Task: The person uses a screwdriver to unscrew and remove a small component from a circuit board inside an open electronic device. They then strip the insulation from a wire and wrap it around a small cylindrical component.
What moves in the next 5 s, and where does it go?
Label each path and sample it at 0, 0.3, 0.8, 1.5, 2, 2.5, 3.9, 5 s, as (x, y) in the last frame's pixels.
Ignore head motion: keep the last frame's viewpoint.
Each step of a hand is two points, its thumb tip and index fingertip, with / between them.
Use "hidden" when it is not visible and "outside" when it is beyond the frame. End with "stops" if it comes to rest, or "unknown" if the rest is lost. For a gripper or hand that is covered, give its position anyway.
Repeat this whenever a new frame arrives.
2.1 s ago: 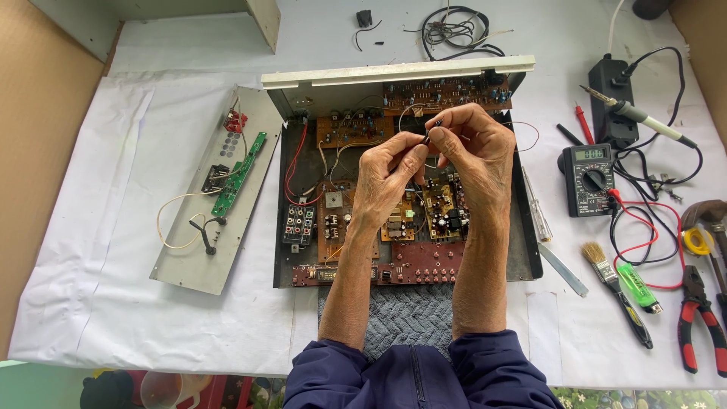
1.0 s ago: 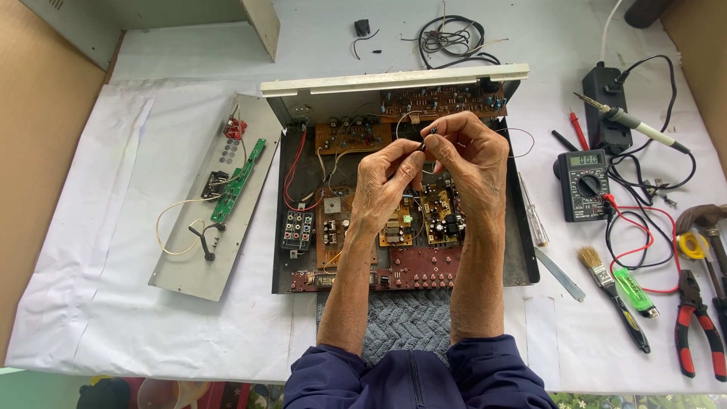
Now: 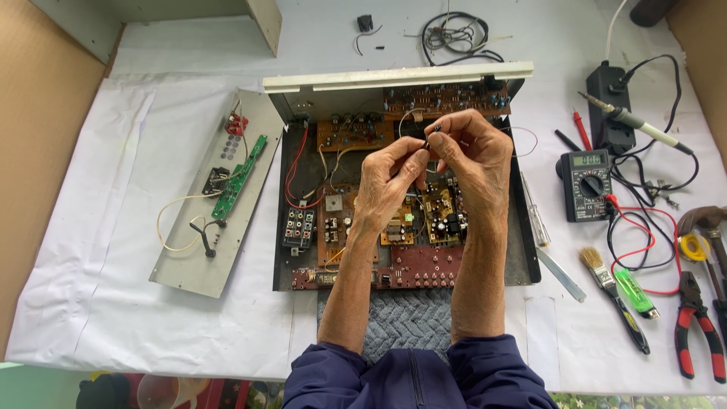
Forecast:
left hand: (428, 152)/(439, 156) (430, 154)/(440, 156) (423, 148)/(425, 142) stops

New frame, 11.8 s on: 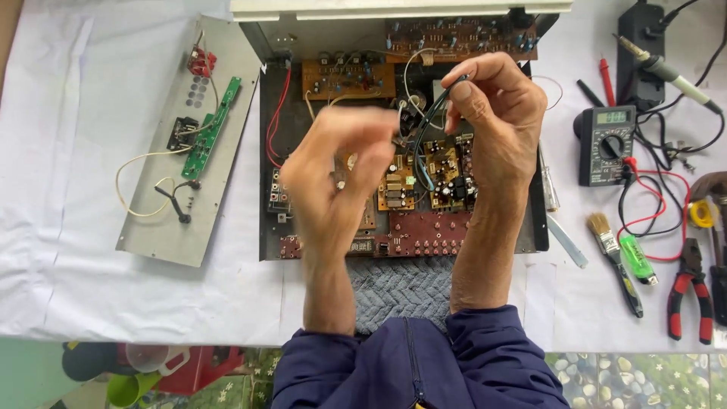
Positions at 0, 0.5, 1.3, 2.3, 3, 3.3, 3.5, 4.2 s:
dark green insulated wire: (425, 125) (431, 99) (427, 100) (424, 98) (431, 103) stops
left hand: (393, 153)/(395, 137) (425, 109)/(425, 102) (417, 107)/(419, 111) (414, 108)/(415, 113) (421, 112)/(421, 117) (418, 111)/(420, 116) (420, 113)/(421, 117) (420, 109)/(424, 107)
right hand: (454, 84)/(448, 83) (436, 92)/(433, 90) (449, 89)/(451, 81) (460, 80)/(461, 85) (450, 92)/(449, 91) (440, 98)/(442, 87) (431, 101)/(442, 95) (427, 101)/(438, 96)

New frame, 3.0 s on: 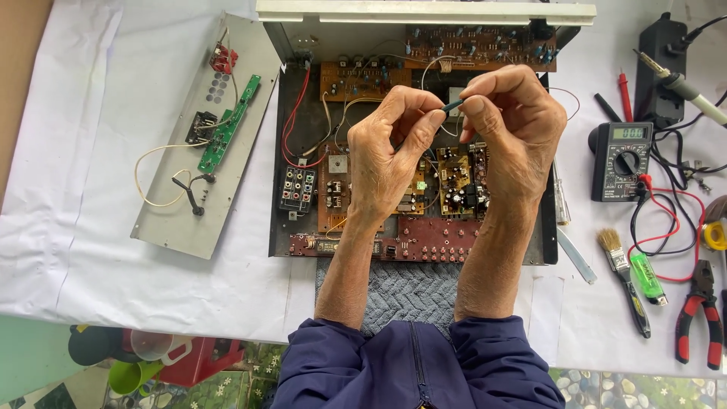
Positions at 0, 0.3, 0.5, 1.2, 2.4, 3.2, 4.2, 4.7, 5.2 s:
dark green insulated wire: (451, 106) (449, 105) (452, 106) (448, 109) (444, 104) (446, 111) (470, 113) (468, 94) (455, 92)
left hand: (440, 113)/(440, 118) (438, 113)/(439, 118) (440, 115)/(440, 119) (440, 111)/(444, 109) (435, 111)/(438, 112) (444, 116)/(449, 109) (409, 152)/(418, 139) (422, 146)/(414, 134) (387, 96)/(374, 99)
right hand: (470, 95)/(469, 95) (460, 101)/(462, 91) (451, 104)/(462, 99) (446, 104)/(458, 100) (439, 106)/(448, 99) (452, 100)/(456, 100) (597, 77)/(583, 71) (586, 76)/(575, 71) (592, 85)/(580, 80)

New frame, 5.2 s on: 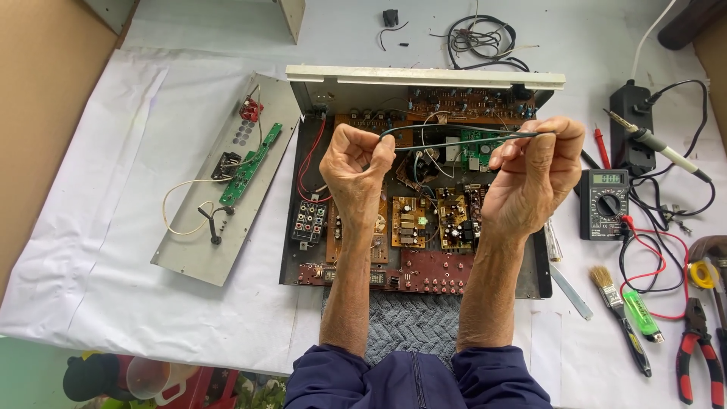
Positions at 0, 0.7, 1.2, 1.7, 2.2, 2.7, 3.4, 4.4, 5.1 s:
dark green insulated wire: (449, 136) (446, 149) (449, 153) (450, 149) (441, 144) (444, 148) (441, 146) (440, 144) (435, 146)
left hand: (393, 139)/(382, 142) (449, 159)/(450, 144) (452, 163)/(450, 151) (447, 156)/(445, 151) (440, 149)/(438, 148) (441, 150)/(440, 152) (436, 150)/(437, 151) (435, 146)/(435, 149) (430, 147)/(432, 147)
right hand: (558, 132)/(549, 129) (446, 145)/(448, 143) (447, 149)/(449, 147) (449, 145)/(452, 141) (454, 138)/(459, 132) (449, 140)/(453, 140) (453, 140)/(458, 139) (450, 139)/(454, 140) (444, 139)/(449, 141)

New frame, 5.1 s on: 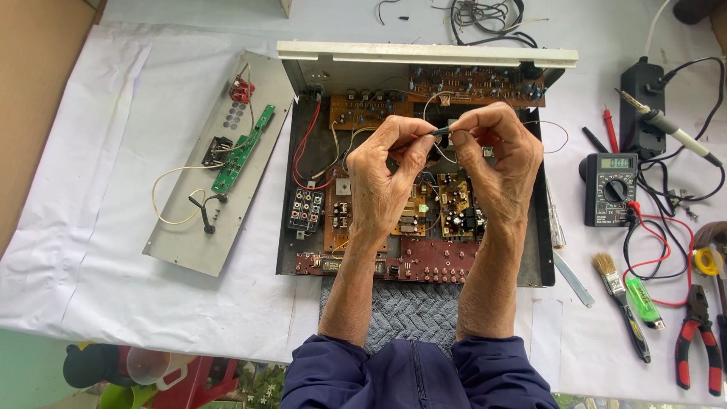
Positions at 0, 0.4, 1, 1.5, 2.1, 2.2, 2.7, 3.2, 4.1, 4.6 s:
right hand: (449, 124)/(455, 126) (462, 120)/(465, 119) (451, 123)/(452, 126) (462, 121)/(456, 126) (466, 119)/(462, 121) (457, 123)/(457, 122) (455, 121)/(456, 123) (449, 126)/(453, 127) (456, 123)/(449, 124) (445, 128)/(451, 125)

